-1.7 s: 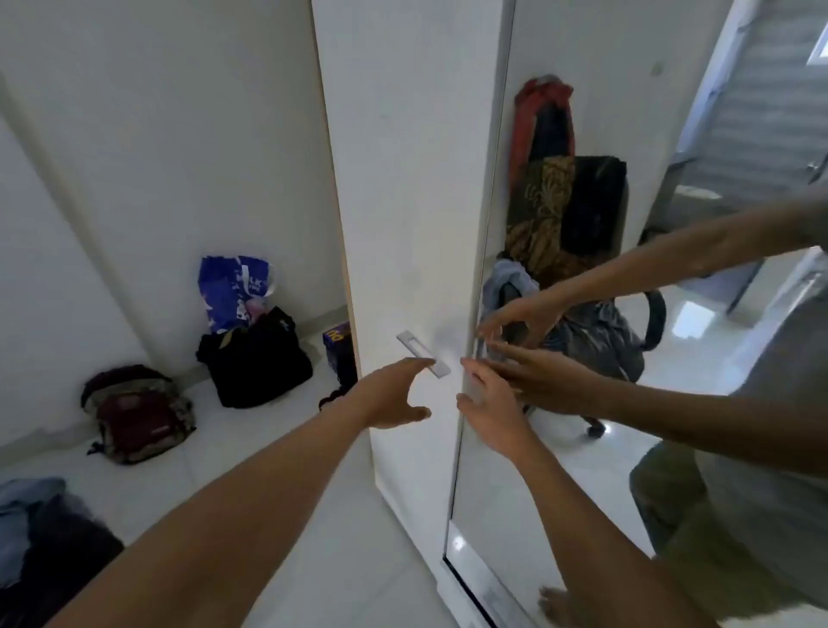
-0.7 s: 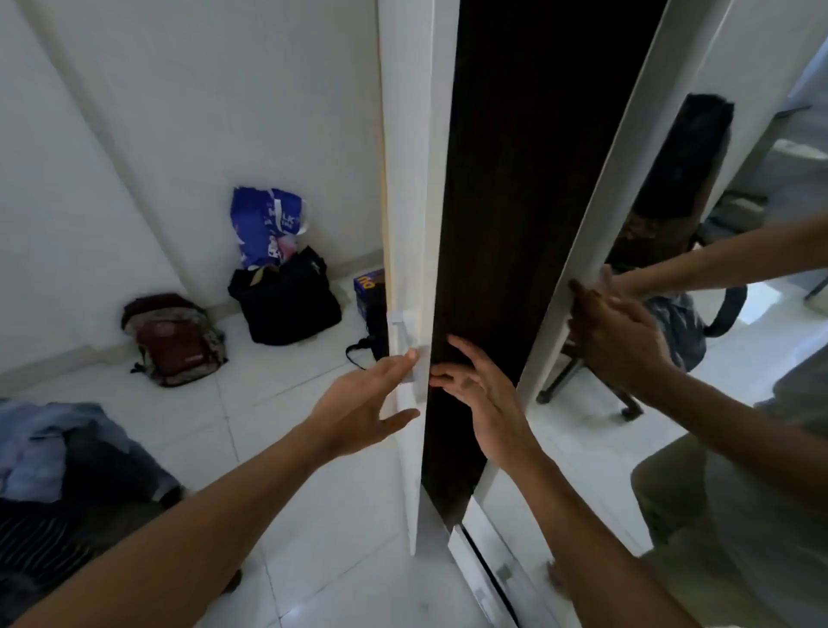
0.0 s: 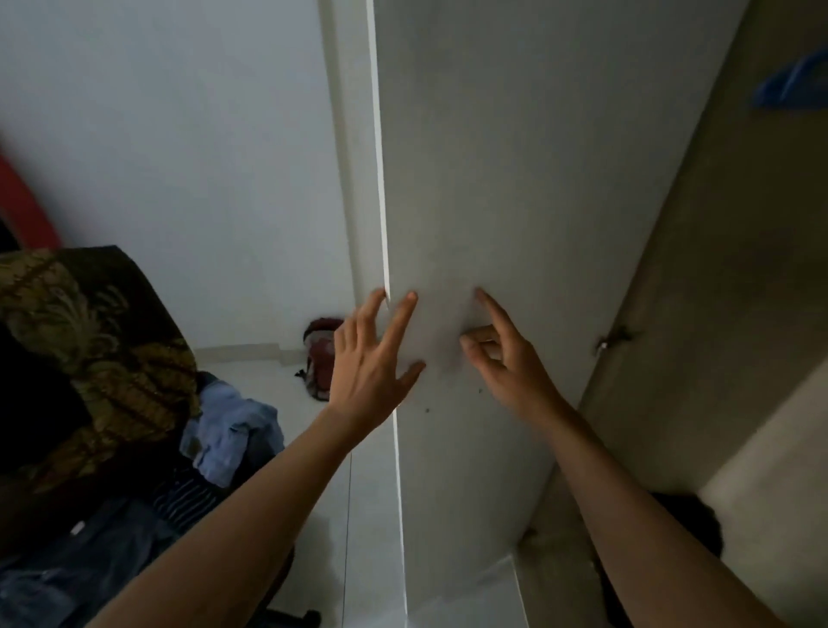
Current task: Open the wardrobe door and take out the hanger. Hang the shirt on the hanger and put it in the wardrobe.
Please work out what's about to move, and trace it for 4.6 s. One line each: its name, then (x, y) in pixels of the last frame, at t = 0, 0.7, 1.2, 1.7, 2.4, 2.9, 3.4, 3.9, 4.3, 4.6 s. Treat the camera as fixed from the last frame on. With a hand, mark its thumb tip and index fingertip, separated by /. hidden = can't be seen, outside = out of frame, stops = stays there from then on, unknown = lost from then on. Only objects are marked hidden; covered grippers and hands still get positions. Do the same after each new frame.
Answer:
white wardrobe door: (511, 246) (517, 131) (507, 100) outside outside outside outside outside outside hidden
blue plastic hanger: (802, 85) (802, 85) (802, 85) (802, 85) outside outside outside (260, 136) (25, 260) (67, 288)
left hand: (422, 366)/(406, 290) (450, 250)/(452, 178) (521, 213)/(526, 154) (816, 96)/outside outside outside (737, 93)/outside (219, 237)/(173, 68) outside (26, 323)/outside
right hand: (463, 337)/(479, 288) (522, 246)/(550, 181) (559, 217)/(578, 166) outside outside outside (751, 116)/outside (283, 238)/(294, 45) (54, 319)/(39, 197) (87, 317)/(72, 236)

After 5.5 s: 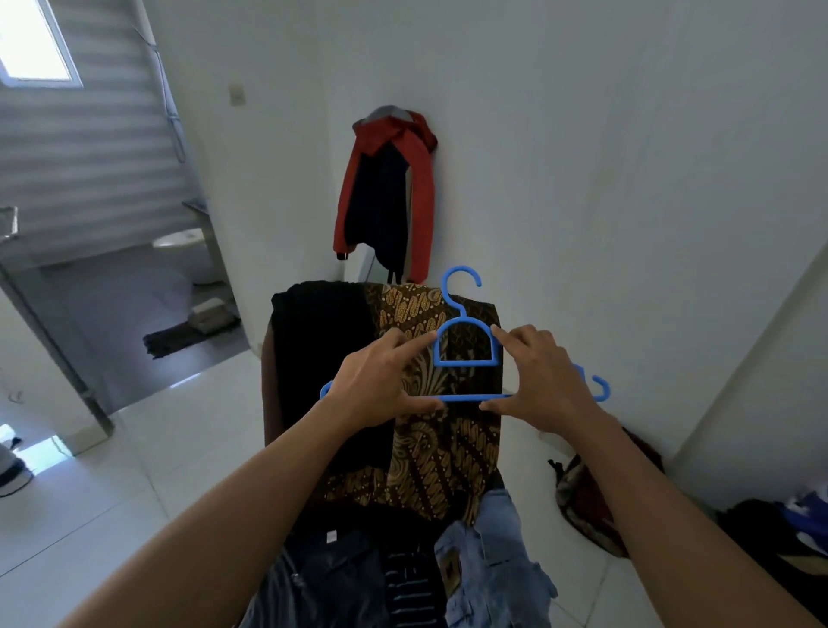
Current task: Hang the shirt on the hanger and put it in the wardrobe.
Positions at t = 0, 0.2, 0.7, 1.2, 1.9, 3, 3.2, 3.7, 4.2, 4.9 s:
blue plastic hanger: (466, 361) (451, 340) (539, 329) (524, 317) (517, 328) (511, 264) (547, 243) (763, 64) outside outside
brown batik shirt: (433, 421) (433, 421) (439, 404) (431, 395) (429, 411) (437, 386) (445, 373) (463, 338) (428, 341) (390, 330)
left hand: (443, 400)/(433, 327) (430, 369)/(422, 310) (417, 329)/(410, 302) (419, 426)/(419, 400) (431, 292)/(425, 284) (490, 243)/(505, 207) (507, 226)/(540, 173) (743, 146)/outside outside outside
right hand: (476, 402)/(493, 322) (462, 377)/(476, 304) (539, 365)/(565, 311) (520, 349)/(549, 299) (518, 360)/(542, 309) (490, 296)/(543, 239) (520, 276)/(588, 219) (674, 172)/outside (711, 235)/outside outside

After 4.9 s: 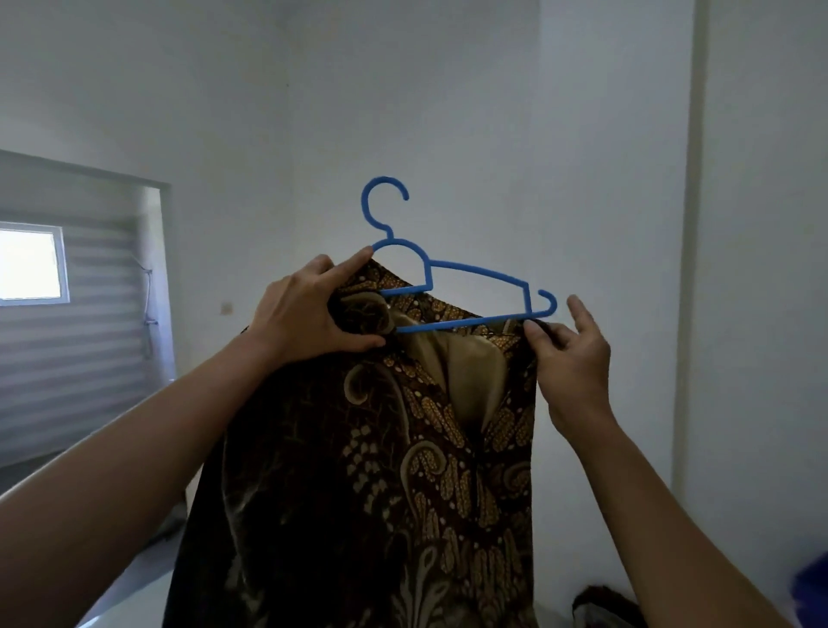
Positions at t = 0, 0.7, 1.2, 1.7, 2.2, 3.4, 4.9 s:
blue plastic hanger: (401, 286) (350, 326) (357, 311) (395, 334) (577, 363) hidden hidden
brown batik shirt: (375, 473) (340, 491) (336, 493) (386, 513) outside hidden hidden
left hand: (383, 338)/(368, 245) (333, 372)/(333, 279) (348, 360)/(343, 260) (383, 384)/(384, 264) (555, 443)/(553, 266) unknown
right hand: (528, 323)/(565, 295) (512, 329)/(514, 297) (402, 356)/(382, 316) (437, 377)/(454, 287) (657, 494)/(690, 275) unknown

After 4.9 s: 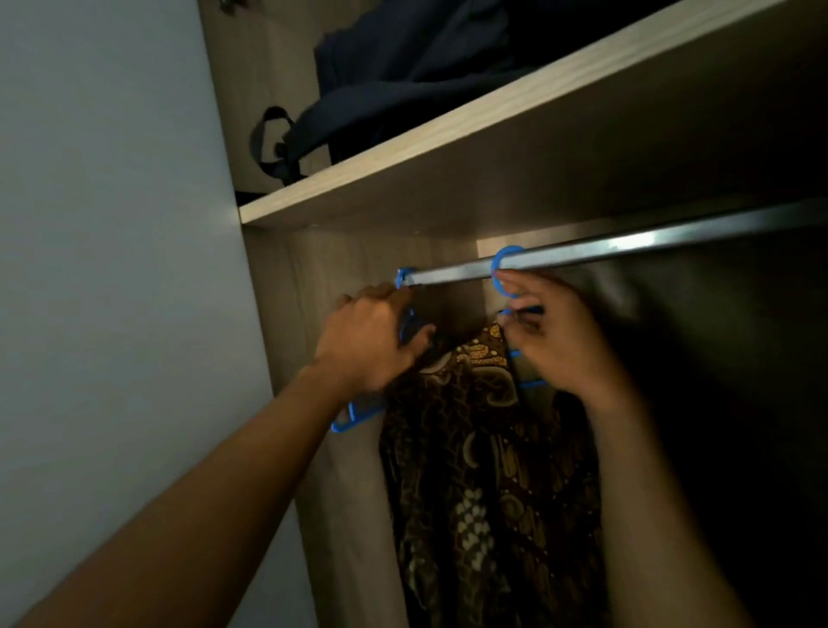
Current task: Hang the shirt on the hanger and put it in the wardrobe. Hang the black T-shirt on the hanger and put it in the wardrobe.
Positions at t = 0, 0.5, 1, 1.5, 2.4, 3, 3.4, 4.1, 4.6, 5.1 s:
blue plastic hanger: (520, 347) (540, 336) (540, 336) (540, 336) (540, 336) hidden hidden hidden hidden hidden
blue plastic hanger: (404, 363) (404, 363) (419, 351) (412, 335) (151, 450) hidden hidden hidden hidden hidden
brown batik shirt: (492, 499) (561, 453) (561, 453) (561, 453) (561, 453) hidden hidden hidden hidden hidden
left hand: (431, 327)/(414, 294) (406, 362)/(392, 318) (400, 399)/(389, 330) (381, 369)/(376, 321) (76, 564)/(107, 344) unknown
right hand: (500, 322)/(490, 272) (417, 339)/(409, 303) (426, 378)/(419, 300) (404, 384)/(417, 279) (130, 561)/(195, 296) unknown

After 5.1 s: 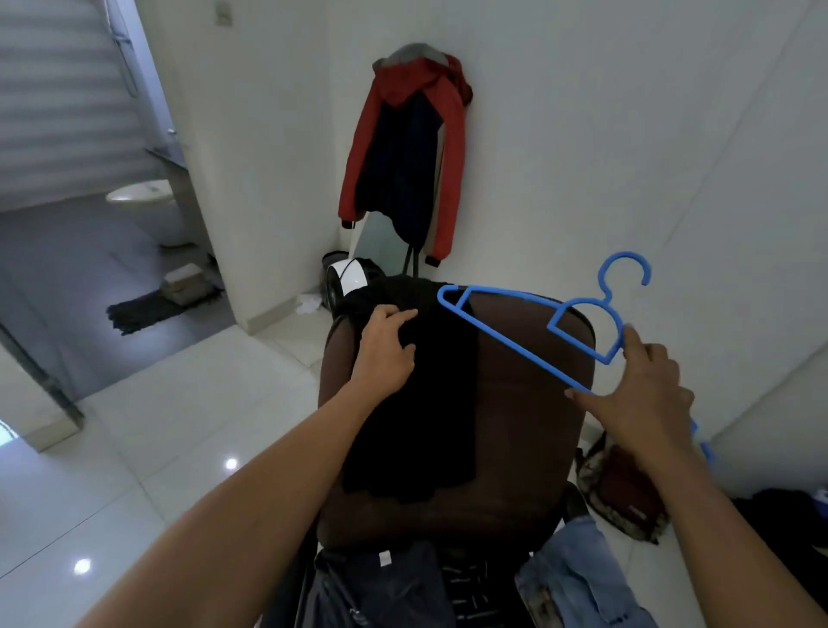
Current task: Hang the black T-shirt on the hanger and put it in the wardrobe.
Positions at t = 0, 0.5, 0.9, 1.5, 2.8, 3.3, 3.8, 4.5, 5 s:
blue plastic hanger: (582, 344) (555, 344) (623, 337) (573, 342) (625, 333) outside outside hidden hidden
black T-shirt: (414, 395) (412, 424) (413, 403) (422, 413) (454, 430) (674, 512) outside hidden hidden
left hand: (409, 347)/(410, 311) (419, 378)/(414, 347) (497, 352)/(481, 303) (440, 358)/(432, 315) (458, 312)/(486, 280) (683, 284)/(757, 219) outside unknown
right hand: (565, 392)/(627, 330) (542, 390)/(599, 328) (597, 383)/(673, 331) (558, 388)/(621, 327) (612, 376)/(682, 312) (808, 396)/outside outside unknown

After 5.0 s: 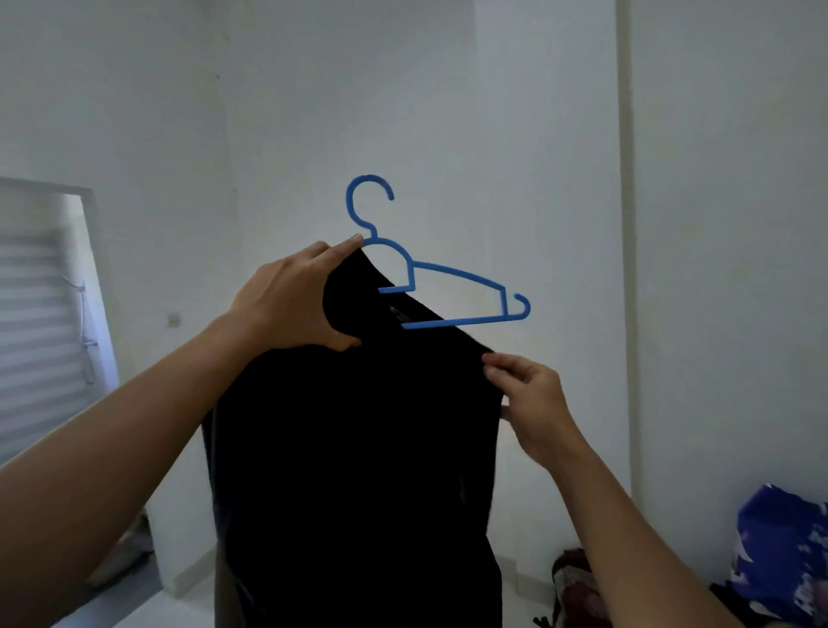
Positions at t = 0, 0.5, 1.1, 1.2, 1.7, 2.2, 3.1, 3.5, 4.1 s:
blue plastic hanger: (388, 286) (361, 301) (372, 305) (371, 304) (366, 303) (401, 326) (411, 327) (392, 314) (382, 335)
black T-shirt: (356, 466) (381, 476) (389, 489) (390, 494) (387, 493) (405, 506) (435, 507) (408, 500) (397, 525)
left hand: (361, 340)/(357, 236) (333, 360)/(329, 260) (344, 363)/(339, 261) (344, 364)/(338, 261) (340, 362)/(329, 259) (376, 378)/(364, 274) (367, 390)/(346, 287) (363, 371)/(353, 272) (345, 395)/(338, 283)
right hand: (487, 370)/(480, 362) (514, 314)/(514, 292) (538, 293)/(525, 308) (538, 296)/(528, 310) (544, 306)/(528, 306) (486, 305)/(501, 313) (500, 308)/(502, 317) (529, 316)/(526, 310) (459, 345)/(459, 301)

